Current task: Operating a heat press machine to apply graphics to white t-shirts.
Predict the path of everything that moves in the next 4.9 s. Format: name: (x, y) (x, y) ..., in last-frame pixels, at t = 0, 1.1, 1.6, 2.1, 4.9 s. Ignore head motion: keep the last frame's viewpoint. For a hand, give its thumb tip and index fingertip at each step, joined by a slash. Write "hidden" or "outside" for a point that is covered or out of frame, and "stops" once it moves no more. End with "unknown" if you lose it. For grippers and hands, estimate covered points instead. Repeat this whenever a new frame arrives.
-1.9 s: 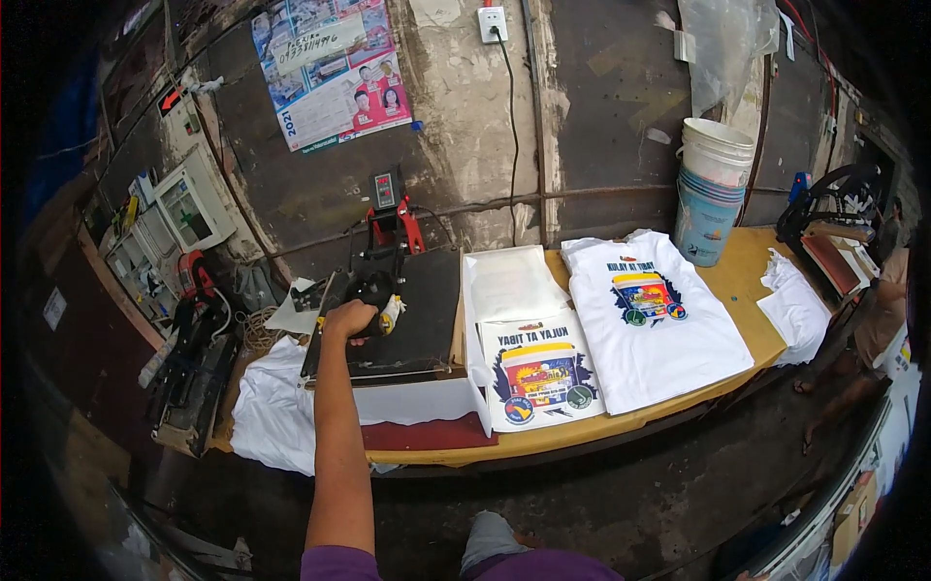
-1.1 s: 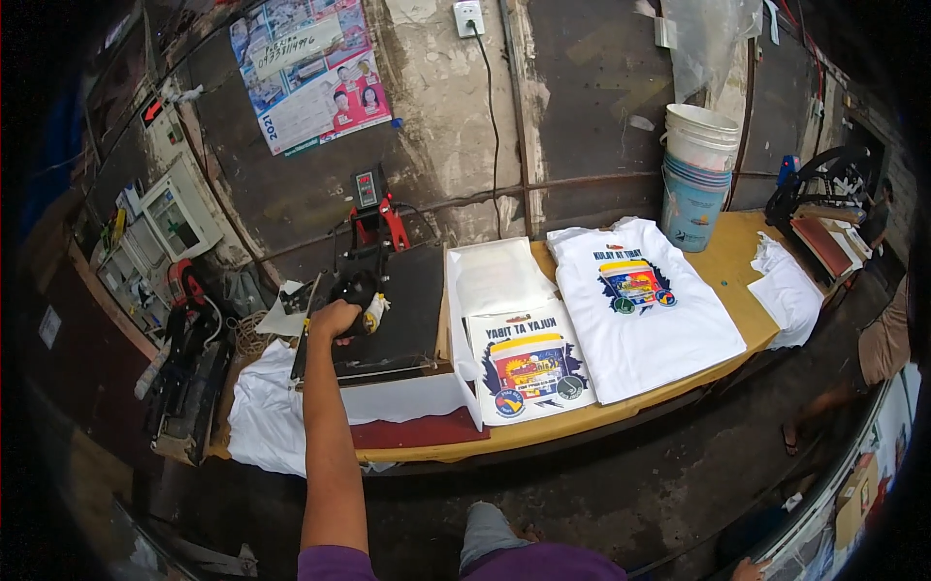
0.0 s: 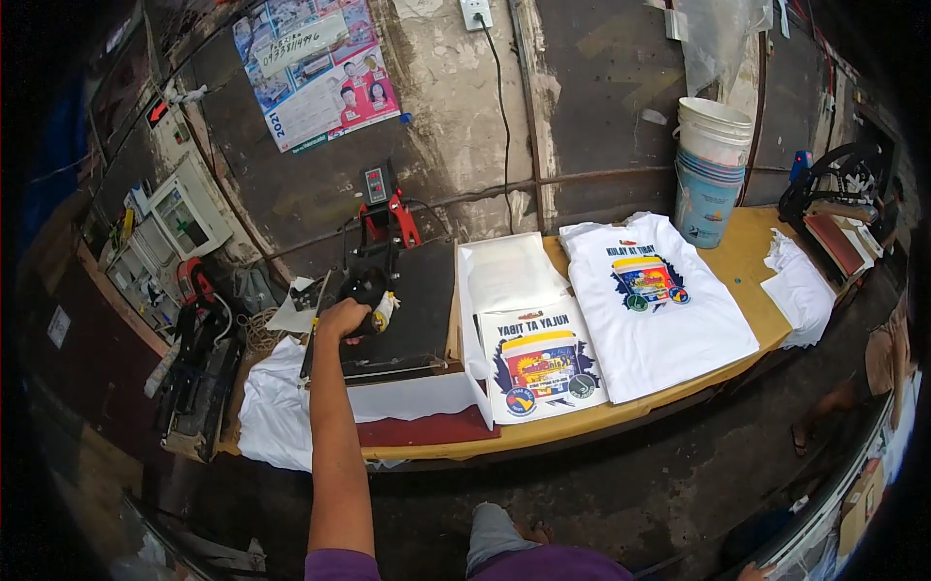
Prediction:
right hand: (755, 559)/(779, 565) (757, 559)/(774, 568) (756, 559)/(775, 567) (756, 558)/(779, 564) (534, 404)/(518, 386)

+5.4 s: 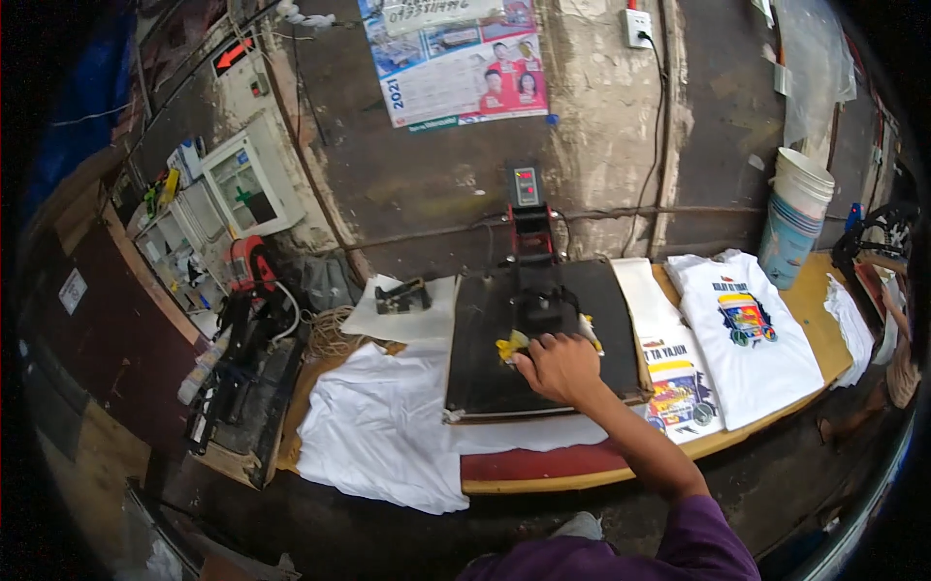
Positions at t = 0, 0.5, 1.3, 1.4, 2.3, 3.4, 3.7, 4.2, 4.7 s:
right hand: (517, 358)/(536, 352) (521, 360)/(545, 357) stops

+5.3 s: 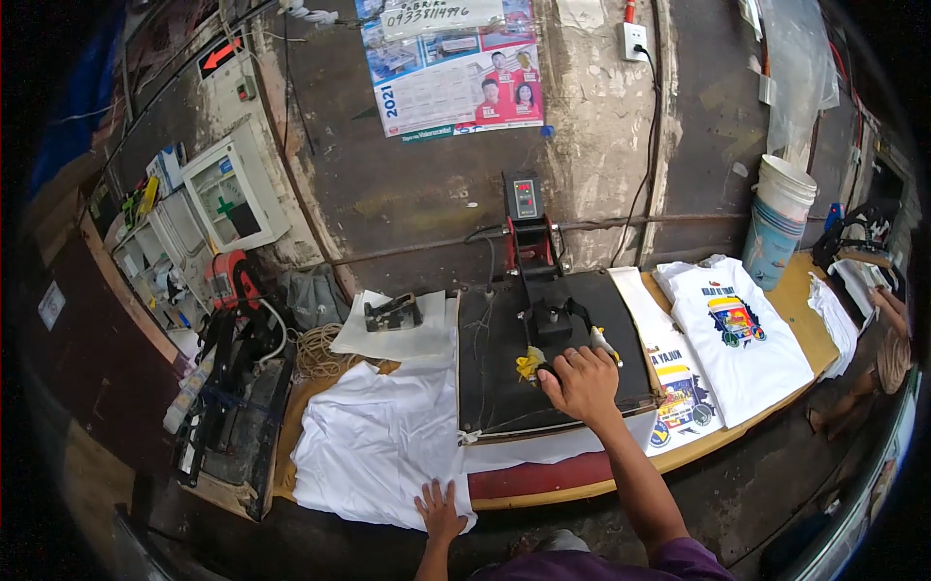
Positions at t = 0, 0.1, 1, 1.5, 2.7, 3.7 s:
black heat press top plate with handle: (548, 340) (548, 339) (550, 340) (549, 342) (554, 336) (569, 288)
left hand: (465, 518)/(450, 484) (466, 519)/(450, 483) (465, 519)/(449, 483) (467, 518)/(450, 482) (492, 398)/(489, 379) (573, 202)/(565, 156)
right hand: (543, 371)/(563, 373) (542, 371)/(561, 371) (541, 372)/(561, 371) (545, 369)/(564, 373) (553, 389)/(557, 374) (555, 218)/(553, 198)

